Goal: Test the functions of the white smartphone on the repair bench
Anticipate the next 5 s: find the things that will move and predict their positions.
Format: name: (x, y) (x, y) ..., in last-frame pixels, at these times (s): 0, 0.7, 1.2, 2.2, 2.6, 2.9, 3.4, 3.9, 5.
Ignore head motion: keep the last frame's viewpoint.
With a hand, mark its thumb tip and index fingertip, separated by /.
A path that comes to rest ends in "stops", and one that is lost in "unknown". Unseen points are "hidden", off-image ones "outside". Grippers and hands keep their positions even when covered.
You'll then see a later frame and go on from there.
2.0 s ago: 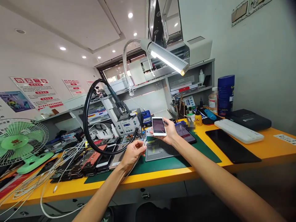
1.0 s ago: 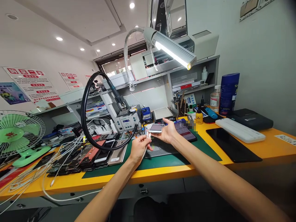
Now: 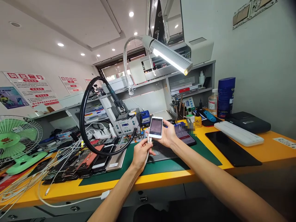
white multi-head charging cable: (145, 163) (148, 163) (149, 162) (149, 161) (148, 161) (148, 161) (147, 163) (148, 161) (148, 170)
left hand: (154, 142)/(153, 140) (155, 142)/(154, 142) (156, 142)/(155, 142) (156, 141)/(155, 142) (156, 141)/(155, 143) (156, 142)/(155, 143) (155, 142)/(154, 144) (155, 140)/(154, 142) (148, 143)/(151, 134)
right hand: (162, 120)/(154, 122) (161, 118)/(151, 122) (162, 119)/(150, 122) (163, 118)/(151, 122) (163, 119)/(151, 122) (163, 120)/(151, 124) (163, 120)/(151, 124) (161, 118)/(150, 123) (158, 119)/(149, 124)

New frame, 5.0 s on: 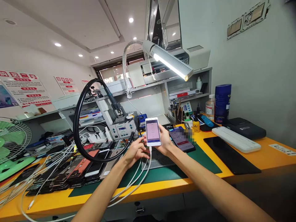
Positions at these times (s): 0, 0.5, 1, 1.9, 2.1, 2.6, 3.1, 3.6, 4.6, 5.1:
white smartphone: (153, 132) (149, 138) (147, 139) (146, 140) (145, 139) (143, 138) (144, 139) stops
left hand: (146, 149)/(150, 139) (142, 145)/(149, 137) (139, 144)/(147, 137) (138, 142)/(146, 137) (138, 141)/(146, 136) (135, 139)/(146, 135) (136, 139)/(147, 133) (139, 140)/(148, 133) (143, 143)/(148, 136) (143, 143)/(147, 137)
right hand: (157, 124)/(147, 129) (152, 129)/(147, 135) (149, 130)/(145, 135) (150, 130)/(144, 135) (149, 129)/(143, 134) (146, 129)/(140, 134) (147, 141)/(143, 135) stops

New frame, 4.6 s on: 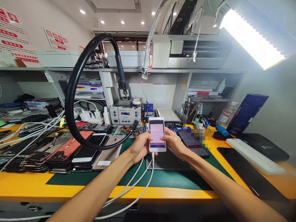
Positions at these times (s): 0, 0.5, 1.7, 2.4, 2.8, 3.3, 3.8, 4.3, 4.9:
left hand: (155, 139)/(160, 131) (155, 139)/(159, 132) (157, 143)/(160, 132) (155, 140)/(159, 133) (152, 132)/(162, 132) (151, 127)/(163, 129) (151, 127)/(163, 129) (151, 129)/(163, 130) (145, 124)/(162, 128)
right hand: (161, 139)/(155, 130) (160, 138)/(155, 130) (160, 137)/(156, 131) (160, 133)/(155, 130) (162, 126)/(153, 129) (162, 126)/(153, 130) (162, 127)/(154, 130) (162, 127)/(154, 129) (166, 125)/(154, 129)

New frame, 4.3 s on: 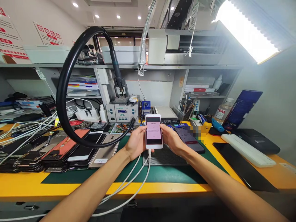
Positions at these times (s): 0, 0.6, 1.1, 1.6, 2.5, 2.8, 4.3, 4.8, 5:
left hand: (148, 126)/(159, 126) (142, 121)/(158, 125) (142, 120)/(159, 126) (148, 124)/(157, 126) (147, 125)/(159, 127) (147, 125)/(160, 129) (149, 129)/(164, 136) stops
right hand: (159, 124)/(151, 126) (162, 121)/(151, 125) (163, 120)/(155, 126) (165, 119)/(153, 124) (157, 135)/(155, 119) (159, 129)/(158, 120) (165, 118)/(159, 125) stops

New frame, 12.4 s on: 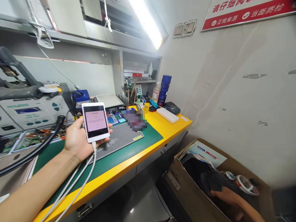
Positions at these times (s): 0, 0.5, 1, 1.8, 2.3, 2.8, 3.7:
white smartphone: (96, 121) (98, 121) (98, 121) (86, 116) (89, 116) (89, 117) (93, 117)
left hand: (89, 116)/(106, 117) (89, 116)/(108, 118) (88, 115)/(109, 116) (79, 110)/(98, 109) (82, 108)/(102, 111) (81, 110)/(99, 113) (82, 107)/(102, 110)

